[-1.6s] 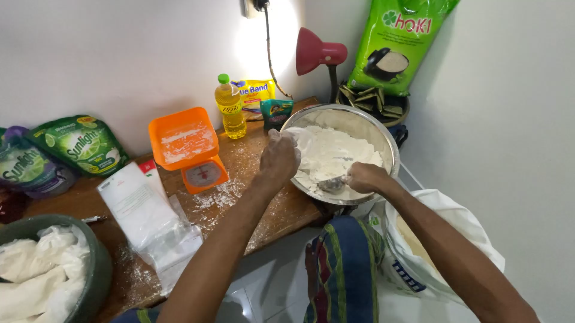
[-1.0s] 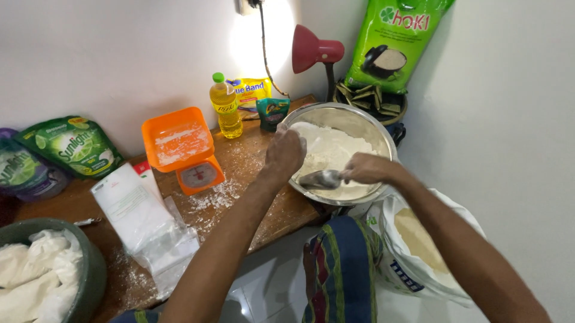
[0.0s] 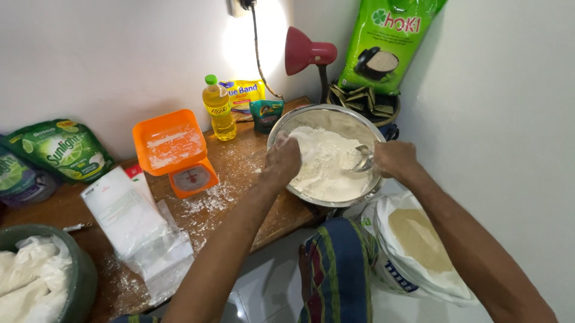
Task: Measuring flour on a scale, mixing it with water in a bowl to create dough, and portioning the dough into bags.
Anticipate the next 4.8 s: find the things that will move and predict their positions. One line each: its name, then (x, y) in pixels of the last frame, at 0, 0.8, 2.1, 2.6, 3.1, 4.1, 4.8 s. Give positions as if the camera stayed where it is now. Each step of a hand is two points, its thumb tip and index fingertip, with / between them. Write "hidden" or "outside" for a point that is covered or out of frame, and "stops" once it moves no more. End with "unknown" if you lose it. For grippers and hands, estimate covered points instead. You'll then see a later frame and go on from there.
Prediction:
metal scoop: (361, 160) (348, 148) (337, 168) (331, 147) (349, 169) (344, 169) (344, 169)
small clear plastic bag of flour: (300, 151) (303, 157) (322, 166) (317, 164) (312, 162) (255, 131) (174, 124)
left hand: (294, 152)/(294, 150) (301, 160)/(297, 157) (325, 180)/(319, 160) (324, 172)/(314, 157) (319, 170)/(310, 152) (252, 126)/(245, 115) (171, 117)/(160, 107)
right hand: (374, 164)/(381, 163) (365, 156)/(369, 150) (338, 154)/(344, 156) (343, 139)/(352, 153) (367, 177)/(370, 178) (256, 105)/(265, 108) (172, 100)/(176, 102)

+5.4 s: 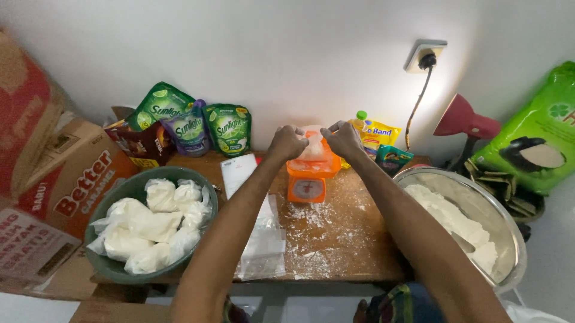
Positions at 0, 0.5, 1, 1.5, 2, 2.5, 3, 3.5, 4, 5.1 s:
metal scoop: (463, 243) (463, 243) (463, 243) (463, 243) (463, 243) (463, 243) (463, 243) (457, 244) (451, 244) (463, 224)
small clear plastic bag of flour: (314, 148) (312, 149) (312, 149) (315, 148) (337, 129) (441, 201) (431, 222) (422, 229) (419, 230) (416, 229)
left hand: (309, 140)/(303, 135) (291, 137)/(287, 129) (292, 135)/(288, 138) (307, 140)/(297, 130) (328, 126)/(320, 121) (432, 186)/(427, 175) (417, 201)/(419, 210) (411, 222)/(415, 220) (410, 230)/(415, 215) (411, 230)/(414, 213)
right hand: (321, 130)/(327, 133) (334, 128)/(339, 128) (338, 135)/(342, 136) (321, 138)/(325, 145) (353, 113)/(352, 114) (459, 187)/(461, 193) (450, 218)/(449, 220) (433, 224)/(435, 227) (463, 256)/(473, 246) (491, 248)/(492, 239)

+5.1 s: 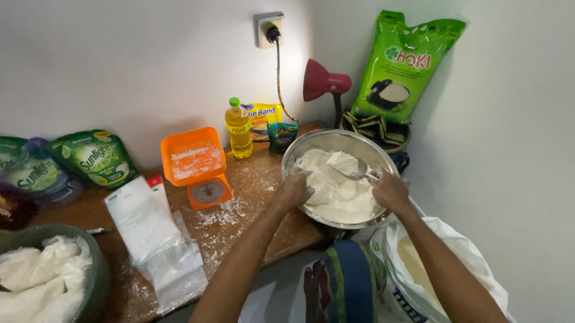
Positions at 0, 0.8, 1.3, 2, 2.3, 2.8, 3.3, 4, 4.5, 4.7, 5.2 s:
metal scoop: (349, 169) (332, 182) (339, 185) (349, 190) (344, 197) stops
small clear plastic bag of flour: (317, 188) (317, 192) (317, 193) (316, 189) (316, 189) (315, 189) (318, 189) (319, 186) (315, 187) (317, 182) (309, 162)
left hand: (313, 190)/(312, 174) (316, 193)/(315, 174) (315, 194)/(315, 175) (313, 192)/(312, 174) (314, 192)/(311, 174) (311, 186)/(310, 175) (310, 187)/(310, 176) (310, 185)/(305, 183) (302, 181)/(295, 179) (312, 177)/(308, 174) (301, 144)/(297, 143)
right hand: (373, 180)/(374, 173) (360, 185)/(359, 182) (328, 172)/(331, 178) (366, 194)/(370, 198) (354, 208)/(360, 211) (327, 184)/(325, 187) (328, 179)/(328, 180) (331, 178)/(334, 177) (325, 182)/(328, 185) (321, 172)/(329, 178) (316, 143)/(323, 143)

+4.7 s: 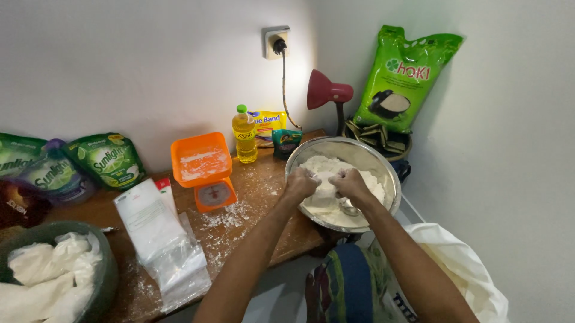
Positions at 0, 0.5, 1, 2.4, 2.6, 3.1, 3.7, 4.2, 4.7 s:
small clear plastic bag of flour: (324, 188) (317, 167) (220, 126) (190, 142) (190, 142) (190, 142) (190, 142) (199, 138) (226, 121)
left hand: (319, 182)/(315, 180) (310, 149)/(305, 149) (208, 105)/(206, 105) (177, 142)/(171, 141) (163, 179)/(161, 177) (162, 198)/(162, 195) (168, 135)/(157, 139) (191, 128)/(183, 134) (219, 104)/(213, 103)
right hand: (328, 177)/(336, 183) (324, 149)/(330, 149) (230, 101)/(236, 101) (220, 126)/(232, 122) (248, 157)/(253, 155) (257, 181)/(259, 180) (217, 125)/(227, 126) (207, 124)/(211, 128) (239, 101)/(242, 102)

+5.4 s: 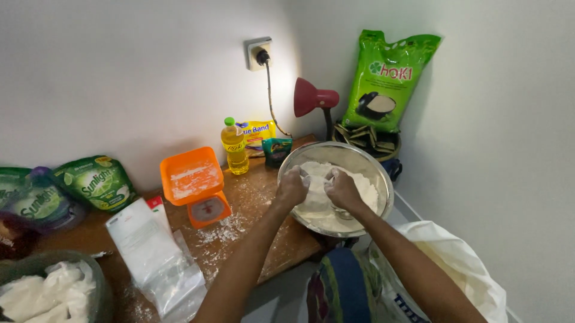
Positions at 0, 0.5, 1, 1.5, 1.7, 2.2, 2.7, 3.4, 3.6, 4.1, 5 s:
metal scoop: (341, 211) (336, 208) (342, 201) (362, 203) (352, 209) (338, 199) (340, 181) (314, 193) (322, 191) (341, 185) (326, 209)
small clear plastic bag of flour: (316, 192) (314, 204) (315, 203) (314, 200) (315, 200) (310, 197) (309, 197) (309, 193) (308, 195) stops
left hand: (309, 178)/(304, 176) (303, 198)/(312, 200) (307, 207)/(313, 194) (307, 202)/(311, 187) (307, 202)/(310, 187) (303, 202)/(305, 186) (305, 199)/(305, 182) (312, 205)/(308, 184) (312, 205)/(309, 184) (306, 200)/(302, 182) (305, 202)/(306, 184)
right hand: (326, 184)/(325, 180) (336, 205)/(344, 197) (360, 203)/(363, 201) (377, 201)/(379, 203) (366, 211)/(371, 210) (363, 210)/(363, 204) (372, 190)/(369, 181) (316, 172)/(324, 185) (307, 176)/(312, 183) (363, 182)/(368, 191) (312, 190)/(324, 192)

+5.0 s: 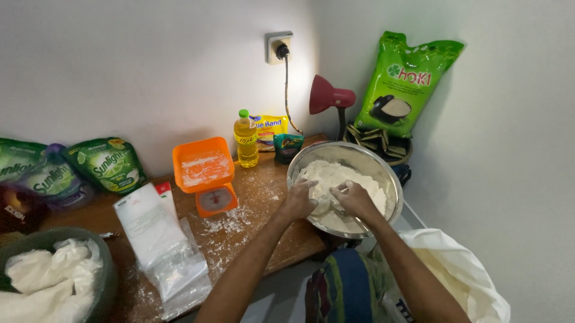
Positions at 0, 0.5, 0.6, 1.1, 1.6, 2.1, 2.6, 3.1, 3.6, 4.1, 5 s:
small clear plastic bag of flour: (323, 198) (325, 196) (326, 195) (331, 184) (322, 167) (231, 126) (205, 143) (203, 145) (204, 144) (204, 144) (206, 130)
left hand: (317, 202)/(319, 183) (319, 199)/(321, 185) (320, 196)/(319, 184) (322, 180)/(321, 170) (313, 149)/(307, 140) (214, 110)/(215, 105) (189, 130)/(185, 130) (191, 130)/(178, 130) (185, 133)/(170, 133) (185, 134)/(179, 133) (192, 108)/(187, 108)
right hand: (327, 190)/(338, 192) (331, 191)/(333, 189) (331, 190)/(333, 188) (341, 180)/(343, 177) (335, 149)/(339, 146) (240, 99)/(239, 99) (207, 120)/(206, 119) (197, 123)/(209, 124) (207, 113)/(222, 118) (210, 115)/(225, 123) (217, 104)/(220, 107)

